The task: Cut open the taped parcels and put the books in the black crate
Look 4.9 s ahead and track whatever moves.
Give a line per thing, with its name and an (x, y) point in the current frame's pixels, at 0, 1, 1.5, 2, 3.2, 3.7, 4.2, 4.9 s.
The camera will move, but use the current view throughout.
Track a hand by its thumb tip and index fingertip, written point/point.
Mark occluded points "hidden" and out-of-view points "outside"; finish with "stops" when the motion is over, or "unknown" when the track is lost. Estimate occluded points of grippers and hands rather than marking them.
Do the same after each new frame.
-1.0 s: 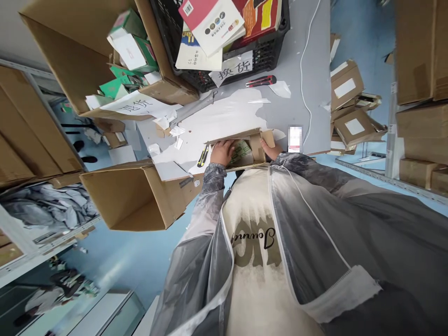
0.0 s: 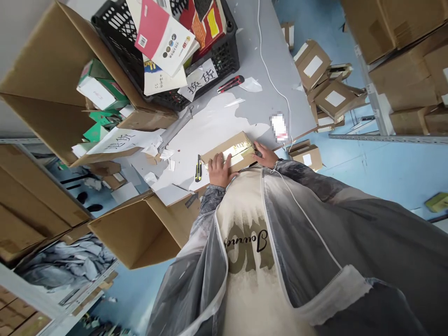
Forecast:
small cardboard parcel: (231, 154) (237, 158) (235, 152) (228, 150) (208, 128) (205, 128) (219, 127) (221, 128)
yellow and black utility knife: (198, 170) (198, 170) (198, 170) (198, 170) (198, 170) (198, 170) (199, 165) (199, 149)
left hand: (241, 170)/(229, 153) (227, 162)/(227, 160) (221, 152)/(220, 150) (210, 160)/(206, 156) (195, 145)/(182, 132) (194, 147)/(177, 137) (204, 166)/(189, 167) (201, 148)/(205, 146)

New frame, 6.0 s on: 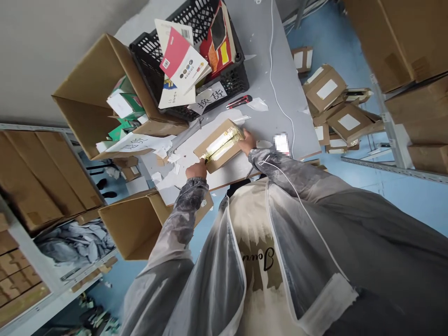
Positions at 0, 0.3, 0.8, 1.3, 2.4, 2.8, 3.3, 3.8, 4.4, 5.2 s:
small cardboard parcel: (220, 145) (218, 148) (219, 143) (216, 143) (228, 146) (229, 149) (231, 161) (232, 160) (235, 158) (239, 154)
yellow and black utility knife: (205, 161) (204, 163) (195, 169) (191, 177) (201, 170) (204, 169) (211, 176) (203, 174) (206, 175) (214, 181)
left hand: (204, 166)/(202, 164) (206, 167)/(200, 167) (196, 175)/(190, 177) (194, 175)/(191, 177) (207, 169)/(211, 174) (210, 170)/(214, 173) (215, 179)/(217, 176) (207, 176)/(212, 176) (210, 173)/(214, 173) (216, 181)/(220, 183)
right hand: (238, 140)/(241, 129) (217, 139)/(210, 132) (205, 149)/(201, 144) (193, 152)/(187, 158) (230, 144)/(221, 135) (232, 144)/(227, 134) (222, 146)/(239, 149) (233, 160)/(236, 157) (238, 175)/(238, 164) (242, 171)/(241, 160)

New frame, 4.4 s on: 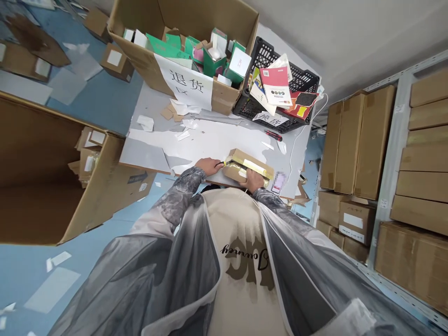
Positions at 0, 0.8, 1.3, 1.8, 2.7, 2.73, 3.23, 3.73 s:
small cardboard parcel: (248, 168) (252, 167) (255, 164) (255, 159) (250, 155) (250, 155) (244, 164) (248, 166)
yellow and black utility knife: (221, 164) (222, 174) (220, 165) (227, 167) (228, 157) (228, 157) (228, 162) (224, 179)
left hand: (223, 166)/(219, 167) (220, 175)/(216, 179) (219, 167)/(218, 174) (225, 168)/(226, 178) (224, 157)/(226, 169) (225, 157)/(225, 169) (225, 161)/(224, 172) (226, 178)/(222, 184)
right hand: (240, 183)/(246, 174) (245, 181)/(250, 172) (253, 155)/(258, 159) (244, 162)/(245, 163) (247, 157)/(246, 142) (247, 157)/(246, 142) (245, 165)/(246, 151) (248, 149)/(252, 153)

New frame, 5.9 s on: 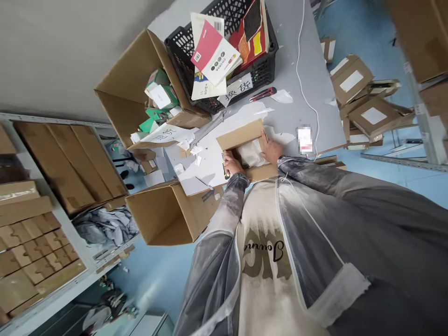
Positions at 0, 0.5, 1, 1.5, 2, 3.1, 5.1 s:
small cardboard parcel: (249, 152) (247, 153) (245, 155) (245, 151) (246, 149) (246, 150) (222, 129)
green checkered book: hidden hidden hidden hidden hidden (254, 153) (223, 170)
translucent white wrapping bag: (251, 154) (251, 154) (251, 154) (251, 154) (251, 154) (255, 152) (224, 162)

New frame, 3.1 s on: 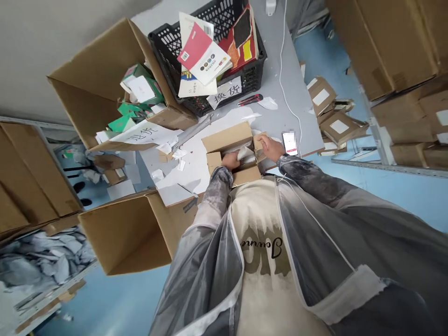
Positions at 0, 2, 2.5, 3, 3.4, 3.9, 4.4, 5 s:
small cardboard parcel: (234, 154) (211, 131) stops
green checkered book: (242, 157) (215, 170) (229, 169) (268, 145) (294, 122) (268, 130) (253, 159) (233, 180)
translucent white wrapping bag: (244, 156) (216, 163) (229, 163) (241, 138) (250, 120) (265, 112) stops
right hand: (262, 143)/(257, 141) (211, 170)/(218, 162) (230, 165)/(233, 157) (275, 141)/(271, 138) (302, 109)/(293, 117) (285, 111)/(262, 113) (260, 145)/(254, 143) (236, 195)/(242, 165)

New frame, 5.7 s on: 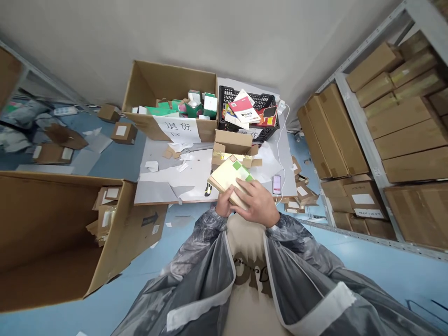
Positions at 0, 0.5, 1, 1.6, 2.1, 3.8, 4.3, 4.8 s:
green checkered book: (232, 180) (235, 183) (231, 194) (228, 176) (239, 146) (246, 107) stops
translucent white wrapping bag: (265, 157) (265, 157) (265, 157) (265, 157) (265, 157) (268, 156) (257, 139) (231, 186)
left hand: (229, 183)/(236, 177) (216, 173)/(238, 180) unknown
right hand: (232, 204)/(231, 189) (244, 169)/(219, 172) (229, 181)/(234, 164) (232, 182)/(233, 186) (260, 146)/(253, 149) (257, 163)/(257, 161) (248, 154)/(243, 155) (236, 185)/(234, 188)

